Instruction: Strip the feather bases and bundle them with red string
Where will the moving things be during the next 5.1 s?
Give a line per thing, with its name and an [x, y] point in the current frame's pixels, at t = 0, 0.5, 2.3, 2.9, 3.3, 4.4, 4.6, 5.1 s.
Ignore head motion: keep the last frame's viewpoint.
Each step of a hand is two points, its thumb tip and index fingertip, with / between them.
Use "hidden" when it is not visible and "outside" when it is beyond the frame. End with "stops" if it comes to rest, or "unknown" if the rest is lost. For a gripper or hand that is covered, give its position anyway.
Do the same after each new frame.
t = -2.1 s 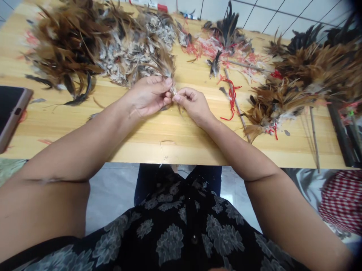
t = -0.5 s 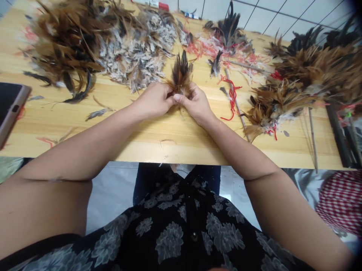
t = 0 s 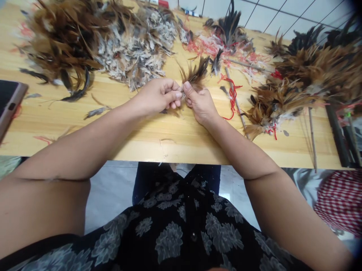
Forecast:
small bunch of brown feathers: [194, 75] [188, 70] [185, 64] [197, 60] [192, 59] [207, 57] [205, 56] [201, 58]
left hand: [187, 97]/[177, 94] [189, 89]/[173, 91] [181, 86]/[172, 80] [166, 108]/[167, 103] [183, 100]/[178, 99] [151, 68]/[152, 68] [176, 96]/[173, 93] [185, 90]/[171, 91]
right hand: [166, 73]/[180, 92] [163, 83]/[176, 92] [170, 81]/[182, 95] [179, 72]/[191, 89] [169, 77]/[188, 92] [185, 75]/[197, 86] [183, 71]/[193, 86] [186, 75]/[191, 87]

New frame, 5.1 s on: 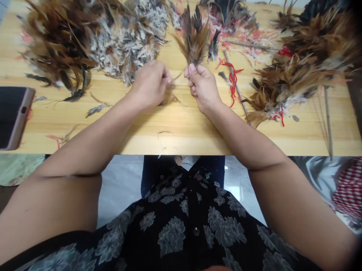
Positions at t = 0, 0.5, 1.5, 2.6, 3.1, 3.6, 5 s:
small bunch of brown feathers: [194, 41] [181, 48] [176, 51] [188, 46] [176, 54] [178, 53] [173, 57]
left hand: [180, 80]/[166, 83] [184, 74]/[169, 78] [177, 80]/[169, 76] [154, 87]/[151, 86] [179, 78]/[165, 80] [170, 75]/[157, 71] [179, 83]/[167, 79]
right hand: [180, 63]/[186, 76] [169, 64]/[177, 82] [161, 71]/[179, 86] [171, 65]/[185, 83] [161, 70]/[181, 88] [163, 72]/[176, 87] [161, 72]/[174, 90]

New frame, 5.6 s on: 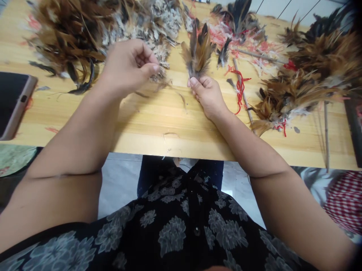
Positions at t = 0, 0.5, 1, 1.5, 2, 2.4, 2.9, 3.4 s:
small bunch of brown feathers: [199, 53] [198, 53] [199, 53] [191, 57] [186, 60] [189, 61] [202, 52] [201, 52]
left hand: [160, 69]/[155, 69] [153, 91]/[155, 91] [160, 77]/[155, 69] [187, 81]/[174, 81] [183, 86]/[174, 84] [188, 85]/[174, 82] [185, 114]/[181, 111] [171, 94]/[177, 100]
right hand: [182, 71]/[185, 89] [180, 66]/[189, 87] [182, 66]/[186, 87] [172, 72]/[182, 88] [168, 81]/[184, 92] [166, 82]/[181, 92] [185, 68]/[187, 83] [185, 69]/[186, 85]

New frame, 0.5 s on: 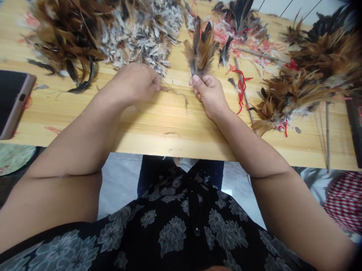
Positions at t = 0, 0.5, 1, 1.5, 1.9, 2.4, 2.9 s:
small bunch of brown feathers: [200, 51] [200, 51] [192, 55] [187, 59] [190, 59] [204, 51] [203, 51]
left hand: [153, 90]/[155, 90] [160, 76]/[156, 68] [188, 80]/[175, 80] [184, 85]/[175, 83] [189, 85]/[174, 81] [185, 113]/[181, 110] [172, 93]/[177, 100]
right hand: [181, 65]/[189, 86] [183, 65]/[187, 86] [173, 71]/[182, 87] [168, 80]/[184, 91] [167, 81]/[182, 91] [186, 66]/[187, 82] [186, 68]/[187, 84]

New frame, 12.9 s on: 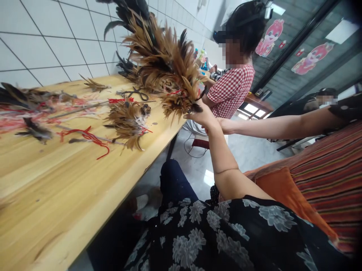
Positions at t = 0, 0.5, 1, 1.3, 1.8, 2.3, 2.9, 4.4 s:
feather duster on a stick: [160, 60] [161, 61] [132, 48] [58, 78] [79, 81] [87, 83] [49, 89] outside
right hand: [182, 114]/[185, 97] [186, 102]/[188, 106] [142, 84]/[151, 92] [85, 109]/[99, 114] [100, 114]/[103, 120] [93, 103]/[100, 118] [83, 107]/[85, 129] [81, 146]/[68, 138]

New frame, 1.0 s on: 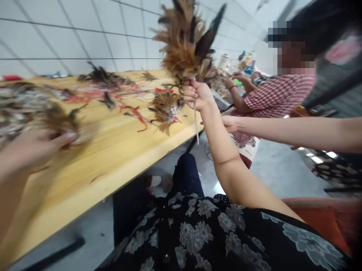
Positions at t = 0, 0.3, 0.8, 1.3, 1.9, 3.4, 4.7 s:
small bunch of brown feathers: [62, 123] [81, 116] [82, 103] [70, 104] hidden [55, 122] [55, 122]
feather duster on a stick: [186, 47] [131, 67] [141, 71] [146, 73] [123, 74] [84, 70] [104, 92]
left hand: [74, 133]/[71, 146] [86, 127]/[82, 139] [94, 119]/[93, 116] [77, 121]/[78, 120] [100, 113]/[101, 113] [123, 100]/[124, 108] [120, 116]/[116, 112]
right hand: [185, 79]/[190, 87] [139, 92]/[147, 98] [147, 99]/[148, 104] [145, 90]/[147, 102] [138, 92]/[135, 108] [129, 120]/[123, 113] [128, 124]/[125, 120]

